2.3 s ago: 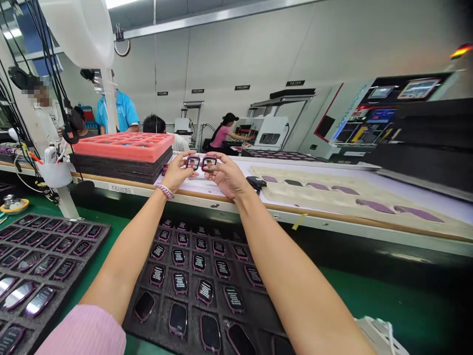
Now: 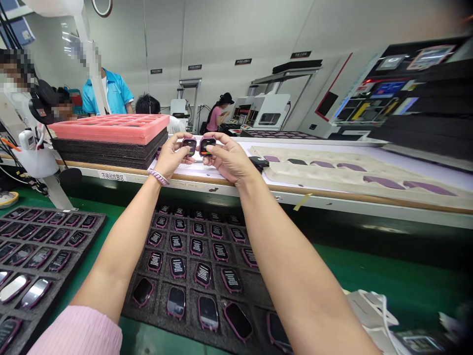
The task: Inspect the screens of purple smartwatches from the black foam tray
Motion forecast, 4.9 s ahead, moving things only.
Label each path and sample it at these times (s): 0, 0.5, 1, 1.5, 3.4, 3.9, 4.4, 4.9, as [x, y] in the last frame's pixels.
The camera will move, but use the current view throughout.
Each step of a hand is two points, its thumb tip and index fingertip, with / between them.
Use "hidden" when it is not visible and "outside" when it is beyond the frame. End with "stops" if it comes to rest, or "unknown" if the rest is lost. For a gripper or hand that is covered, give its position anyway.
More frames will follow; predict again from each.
purple smartwatch: [188, 147] [181, 142] [152, 182] [95, 260] hidden hidden hidden hidden
purple smartwatch: [208, 147] [209, 142] [236, 190] [285, 277] hidden hidden hidden hidden
purple smartwatch: [142, 291] [142, 291] [142, 291] [142, 291] [142, 291] [148, 292] [157, 254] [167, 217]
purple smartwatch: [176, 302] [176, 302] [176, 302] [176, 302] [176, 302] [182, 292] [190, 278] [195, 222]
left hand: [189, 149]/[190, 138] [180, 141]/[183, 131] unknown
right hand: [205, 151]/[205, 137] [216, 138]/[215, 128] unknown

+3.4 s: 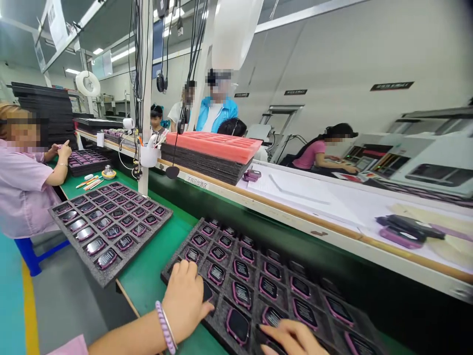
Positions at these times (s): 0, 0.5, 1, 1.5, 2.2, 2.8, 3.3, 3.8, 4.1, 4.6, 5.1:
purple smartwatch: [205, 292] [210, 293] [250, 262] [274, 233] [271, 231] [271, 230] [272, 230] [273, 231] stops
purple smartwatch: [238, 325] [256, 317] [280, 307] [322, 250] [315, 250] [320, 253] [325, 256] [326, 258] [325, 259] stops
left hand: [213, 305]/[200, 285] [216, 306]/[204, 283] [270, 282]/[256, 266] [281, 244]/[283, 223] [286, 242]/[281, 217] [281, 240]/[280, 211] [283, 239]/[282, 213] [286, 241]/[283, 214] [285, 242]/[284, 214] [287, 242]/[284, 213] [297, 244]/[288, 215]

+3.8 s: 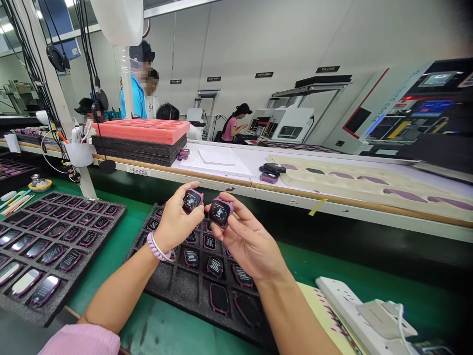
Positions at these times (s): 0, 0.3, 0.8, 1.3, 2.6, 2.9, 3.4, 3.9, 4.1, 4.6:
purple smartwatch: [192, 201] [192, 201] [192, 200] [193, 201] [204, 201] [205, 205] [206, 205] [206, 206] stops
purple smartwatch: [220, 212] [219, 213] [218, 213] [217, 214] [228, 207] [227, 209] stops
left hand: [201, 207]/[198, 184] [200, 208]/[199, 185] [201, 207]/[199, 184] [207, 207]/[201, 184] [206, 199]/[205, 187] [205, 207]/[208, 194] [206, 212]/[209, 195] [207, 211]/[209, 196] [204, 215]/[209, 196] [206, 206]/[212, 198]

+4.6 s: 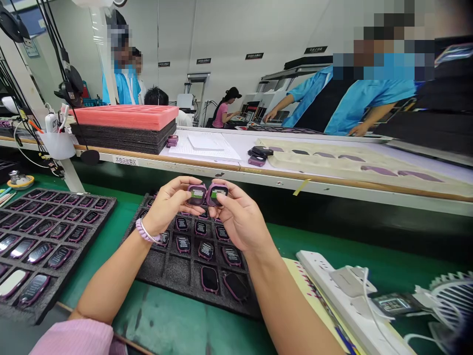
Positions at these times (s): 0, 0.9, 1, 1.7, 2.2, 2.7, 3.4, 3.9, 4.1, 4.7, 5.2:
purple smartwatch: [197, 195] [197, 195] [197, 194] [196, 194] [195, 190] [185, 184] stops
left hand: [193, 193]/[199, 184] [198, 198]/[200, 184] [197, 199]/[199, 184] [193, 198]/[199, 184] [201, 206]/[200, 177] [192, 194]/[189, 169] [188, 187]/[192, 173] [190, 190]/[192, 173] [191, 191]/[194, 173] [196, 200]/[196, 171] [195, 199]/[194, 174]
right hand: [215, 193]/[213, 183] [211, 198]/[212, 183] [212, 198]/[212, 183] [212, 202]/[211, 182] [216, 203]/[215, 180] [213, 203]/[213, 180] [212, 204]/[212, 180] [212, 205]/[212, 181] [212, 202]/[212, 181] stops

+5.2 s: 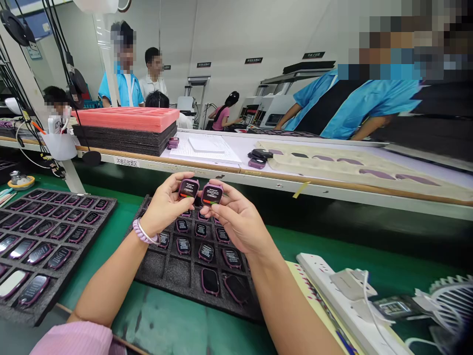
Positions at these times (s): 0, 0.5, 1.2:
purple smartwatch: [188, 189] [195, 193] [196, 197]

